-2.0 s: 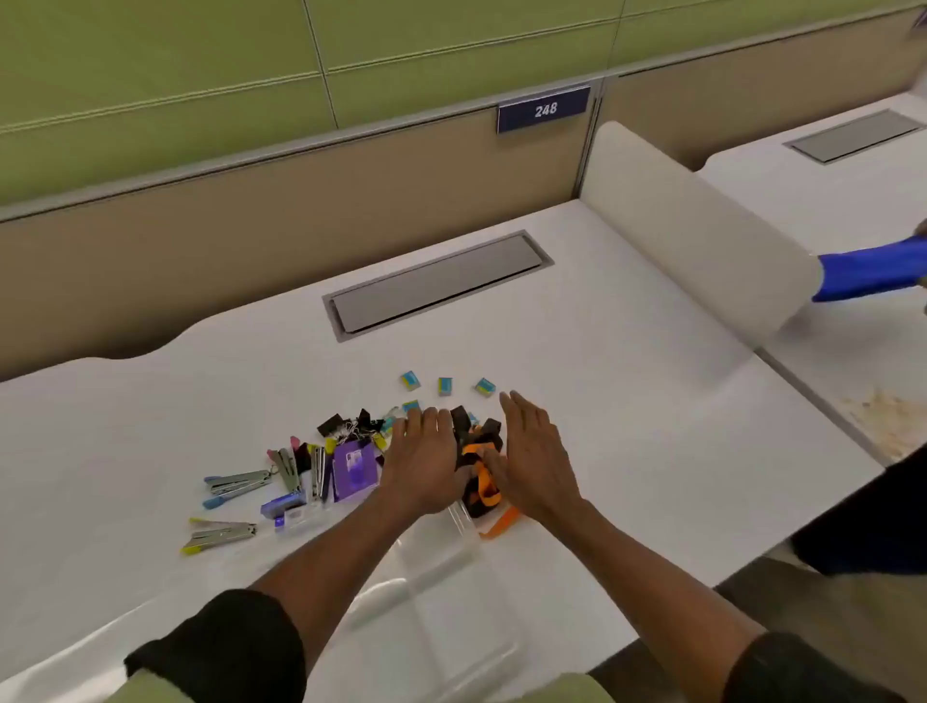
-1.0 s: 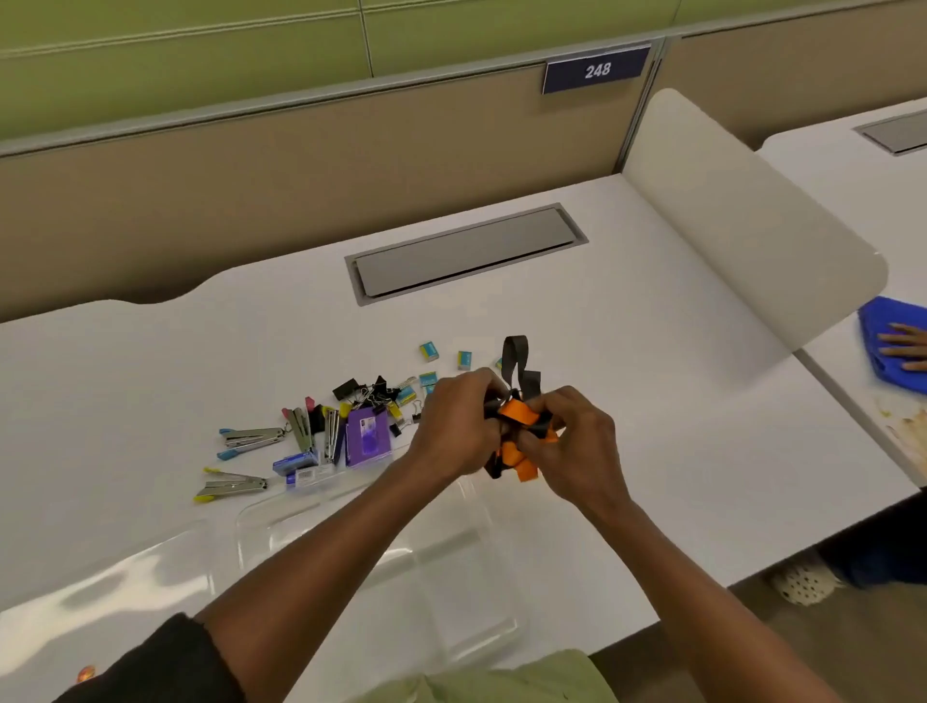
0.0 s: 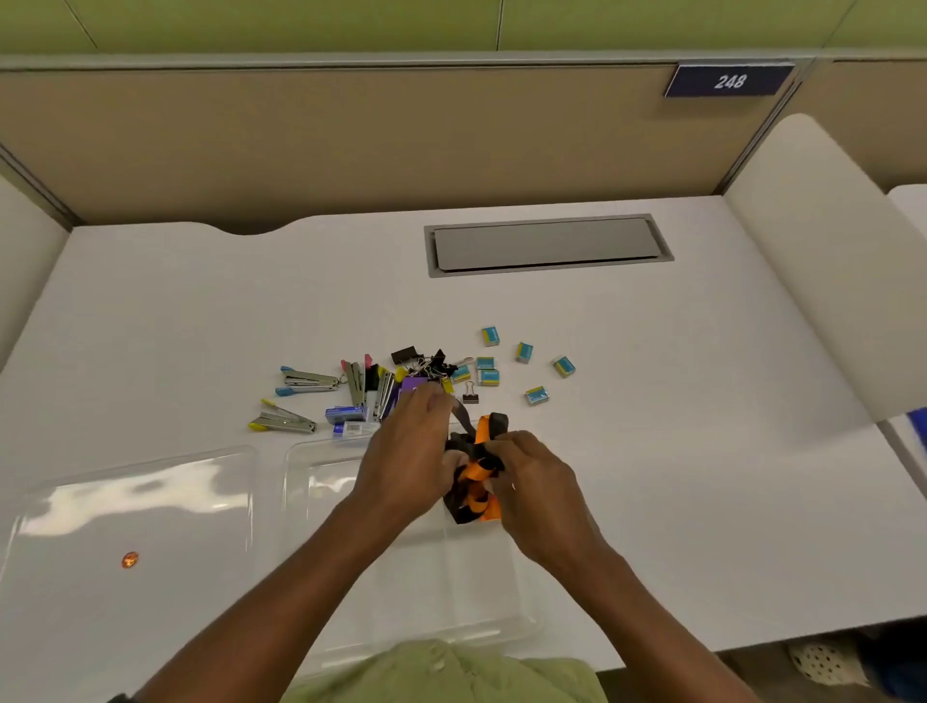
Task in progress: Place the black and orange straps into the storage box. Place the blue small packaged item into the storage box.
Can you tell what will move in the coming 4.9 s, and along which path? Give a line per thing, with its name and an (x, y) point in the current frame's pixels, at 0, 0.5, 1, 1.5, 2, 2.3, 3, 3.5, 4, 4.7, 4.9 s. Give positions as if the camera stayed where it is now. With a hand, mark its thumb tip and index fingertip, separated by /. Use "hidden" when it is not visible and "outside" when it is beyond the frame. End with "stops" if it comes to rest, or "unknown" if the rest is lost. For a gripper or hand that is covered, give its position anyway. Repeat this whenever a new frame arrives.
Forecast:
black and orange straps: (475, 467) (478, 474) (474, 476) (459, 478) (467, 470) (473, 461) (470, 468) (482, 474) (474, 476) stops
small blue and yellow packet: (565, 365) (565, 365) (565, 365) (565, 365) (565, 365) (565, 365) (565, 365) (565, 365) (564, 362) (553, 401) (543, 462)
small blue and yellow packet: (536, 396) (536, 396) (536, 396) (536, 396) (536, 396) (536, 396) (536, 396) (536, 396) (536, 396) (546, 419) (542, 489)
small blue and yellow packet: (485, 362) (485, 362) (485, 362) (485, 362) (485, 362) (485, 362) (485, 362) (485, 362) (495, 368) (511, 375) (491, 451)
small blue and yellow packet: (490, 377) (490, 377) (490, 377) (490, 377) (490, 377) (490, 377) (490, 377) (490, 377) (490, 377) (488, 435) (487, 457)
left hand: (468, 450)/(458, 402) (453, 517)/(470, 483) (448, 463)/(447, 447) (434, 494)/(437, 451) (453, 464)/(443, 462) (476, 478)/(470, 464) (456, 547)/(463, 492) (465, 477)/(463, 458) (488, 380)/(498, 351) (503, 390)/(512, 363) (502, 459)/(511, 427)
right hand: (495, 473)/(484, 440) (500, 477)/(484, 470) (496, 505)/(484, 491) (472, 505)/(464, 442) (493, 495)/(487, 457) (490, 497)/(469, 482) (473, 487)/(469, 464) (497, 465)/(492, 463) (528, 408)/(539, 366) (532, 423)/(546, 406) (530, 488)/(543, 469)

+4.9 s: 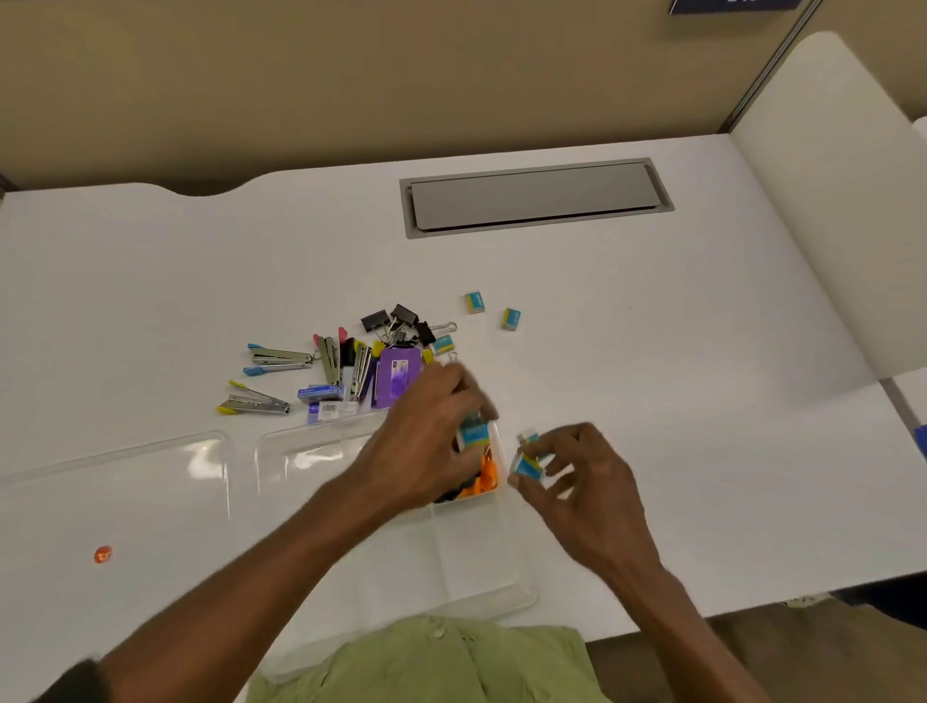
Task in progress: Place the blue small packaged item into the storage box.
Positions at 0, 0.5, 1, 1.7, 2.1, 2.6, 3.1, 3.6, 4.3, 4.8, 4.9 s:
small blue and yellow packet: (474, 302) (474, 302) (474, 302) (499, 390) (457, 552) (444, 549) stops
small blue and yellow packet: (511, 319) (511, 319) (512, 349) (513, 396) (484, 554) (470, 582) stops
small blue and yellow packet: (530, 441) (493, 533) stops
small blue and yellow packet: (529, 468) (500, 568) stops
small blue and yellow packet: (474, 432) (454, 522) stops
small blue and yellow packet: (469, 439) (461, 545) (461, 537) stops
small blue and yellow packet: (443, 345) (443, 345) (443, 345) (443, 345) (443, 345) (442, 346) (444, 342) (445, 339) (481, 558) (472, 555) hidden
left hand: (484, 442)/(494, 408) (458, 546)/(453, 505) (430, 560)/(390, 486) stops
right hand: (515, 472)/(529, 452) (498, 539)/(493, 530) (494, 332)/(474, 278) (486, 407)/(487, 385) (453, 566)/(446, 532) (430, 366)/(446, 337) (427, 354)/(446, 340) (436, 355)/(451, 340) (481, 584)/(468, 563) (493, 576)/(480, 545) (465, 556)/(462, 524)

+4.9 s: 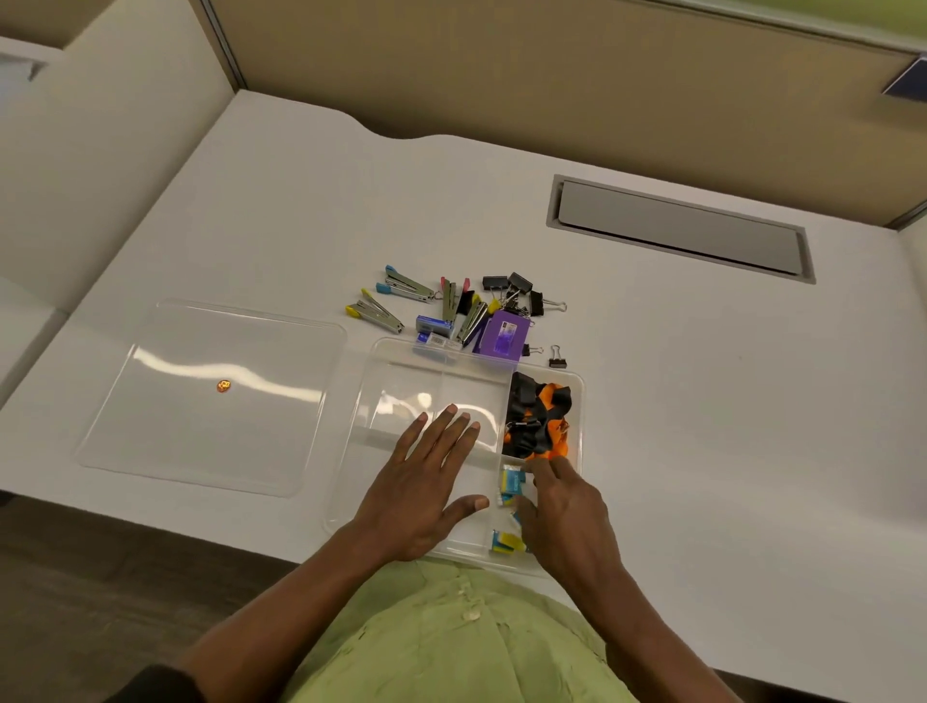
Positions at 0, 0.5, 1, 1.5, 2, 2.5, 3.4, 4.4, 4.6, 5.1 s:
right hand: (518, 509)/(525, 481) (519, 524)/(517, 510) (513, 561)/(515, 533) (506, 554)/(510, 535) (503, 528)/(509, 527) (566, 492)/(564, 485) (548, 567)/(555, 536) (552, 517)/(548, 489) (541, 545)/(544, 510) (540, 551)/(547, 507)

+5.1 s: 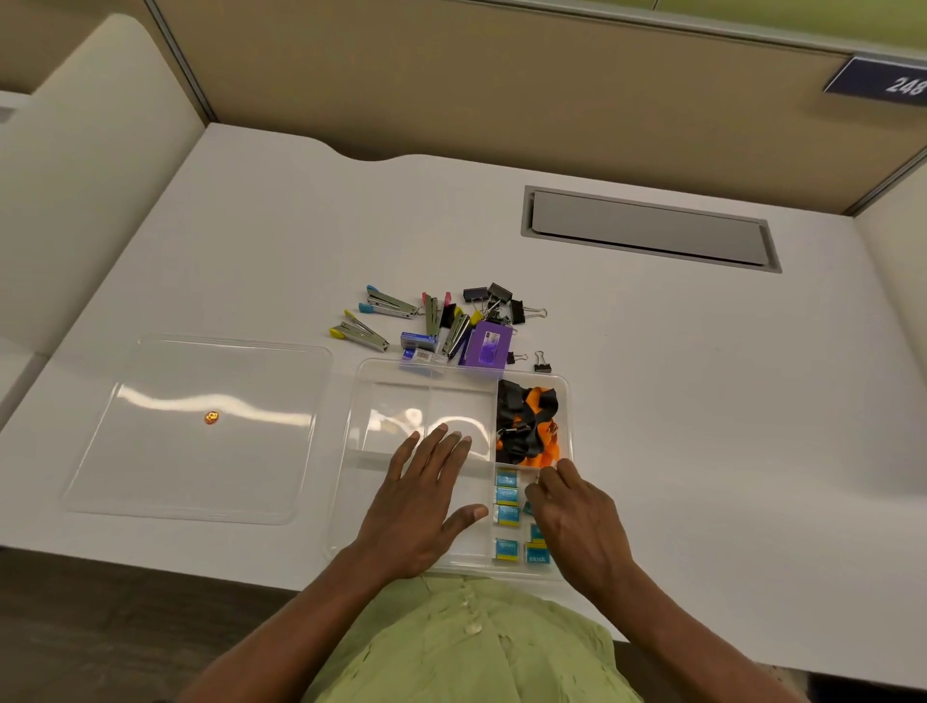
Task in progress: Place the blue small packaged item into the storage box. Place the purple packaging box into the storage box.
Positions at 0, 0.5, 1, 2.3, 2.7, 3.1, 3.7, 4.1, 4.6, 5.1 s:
purple and white box: (488, 346) (488, 346) (488, 346) (487, 345) (490, 327) (511, 327) (464, 470) (451, 487) (458, 503) (432, 513)
left hand: (484, 501)/(466, 437) (484, 501)/(466, 436) (484, 499)/(467, 440) (464, 338)/(459, 347) (487, 342)/(468, 329) (509, 293)/(498, 332) (455, 420)/(456, 457) (451, 476)/(457, 449) (442, 483)/(436, 439) (427, 509)/(408, 431)
right hand: (540, 556)/(544, 511) (547, 541)/(562, 517) (526, 563)/(549, 521) (492, 342)/(514, 335) (482, 342)/(506, 351) (504, 335)/(527, 337) (444, 504)/(484, 471) (449, 500)/(478, 459) (465, 493)/(462, 452) (446, 527)/(454, 494)

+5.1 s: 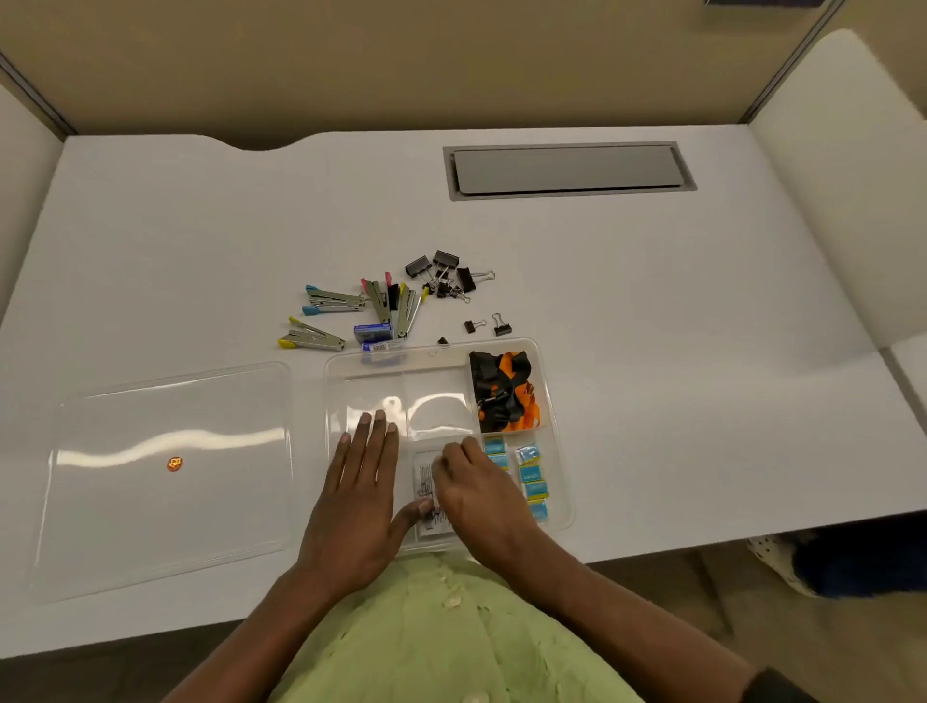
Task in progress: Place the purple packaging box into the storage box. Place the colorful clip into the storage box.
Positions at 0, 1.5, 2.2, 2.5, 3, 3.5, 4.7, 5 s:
yellow-tipped metal stapler: (311, 336) (311, 336) (301, 301) (297, 286) (289, 259) (332, 419) (310, 438) (325, 424)
blue-tipped metal stapler: (333, 300) (333, 300) (345, 299) (341, 305) (298, 255) (339, 364) (326, 395) (348, 383)
pink-tipped metal stapler: (377, 297) (377, 297) (382, 285) (380, 284) (393, 274) (370, 383) (330, 408) (350, 411)
yellow-tipped metal stapler: (408, 309) (408, 309) (400, 288) (404, 292) (433, 284) (416, 403) (368, 393) (347, 382)
left hand: (428, 494)/(390, 424) (325, 366)/(331, 280) (320, 332)/(327, 303) (309, 326)/(322, 303) (293, 285)/(283, 281) (383, 357)/(384, 387) (362, 389)/(370, 400) (382, 387)/(375, 400)
right hand: (450, 505)/(450, 472) (368, 292)/(414, 269) (397, 316)/(420, 269) (407, 301)/(409, 293) (421, 288)/(424, 291) (406, 413)/(405, 409) (408, 373)/(405, 361) (381, 419)/(390, 412)

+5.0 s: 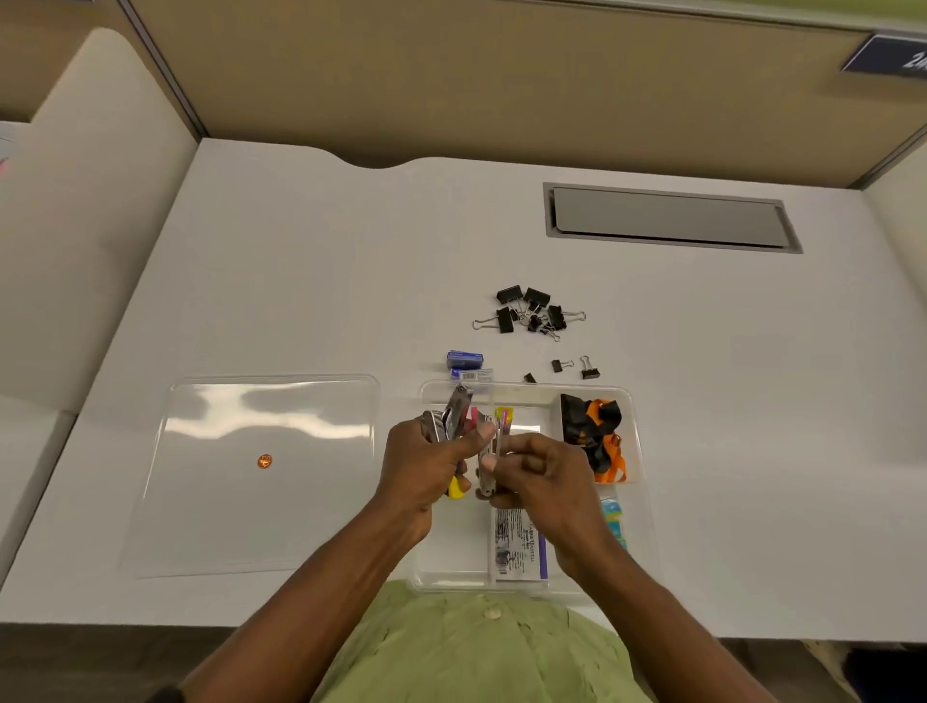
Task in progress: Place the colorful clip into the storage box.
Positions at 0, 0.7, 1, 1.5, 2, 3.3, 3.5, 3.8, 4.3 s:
yellow-tipped metal stapler: (443, 457) (446, 488) (466, 486) (451, 435) (444, 459) (557, 416) (548, 401) hidden hidden
blue-tipped metal stapler: (456, 415) (450, 437) (491, 450) (533, 440) (525, 416) (523, 431) stops
pink-tipped metal stapler: (485, 454) (512, 430) stops
left hand: (488, 423)/(476, 433) (466, 434)/(473, 443) (504, 476)/(501, 465) (498, 432)/(470, 416) (442, 414)/(467, 435) (436, 424)/(421, 424) (420, 427)/(406, 433) (421, 425)/(409, 445) (419, 428)/(407, 452)
right hand: (487, 456)/(493, 449) (516, 461)/(515, 443) (497, 421)/(501, 399) (538, 458)/(537, 435) (520, 436)/(535, 409) (557, 397)/(569, 384) (546, 407)/(556, 404) (528, 432)/(541, 424) (532, 434)/(543, 416)

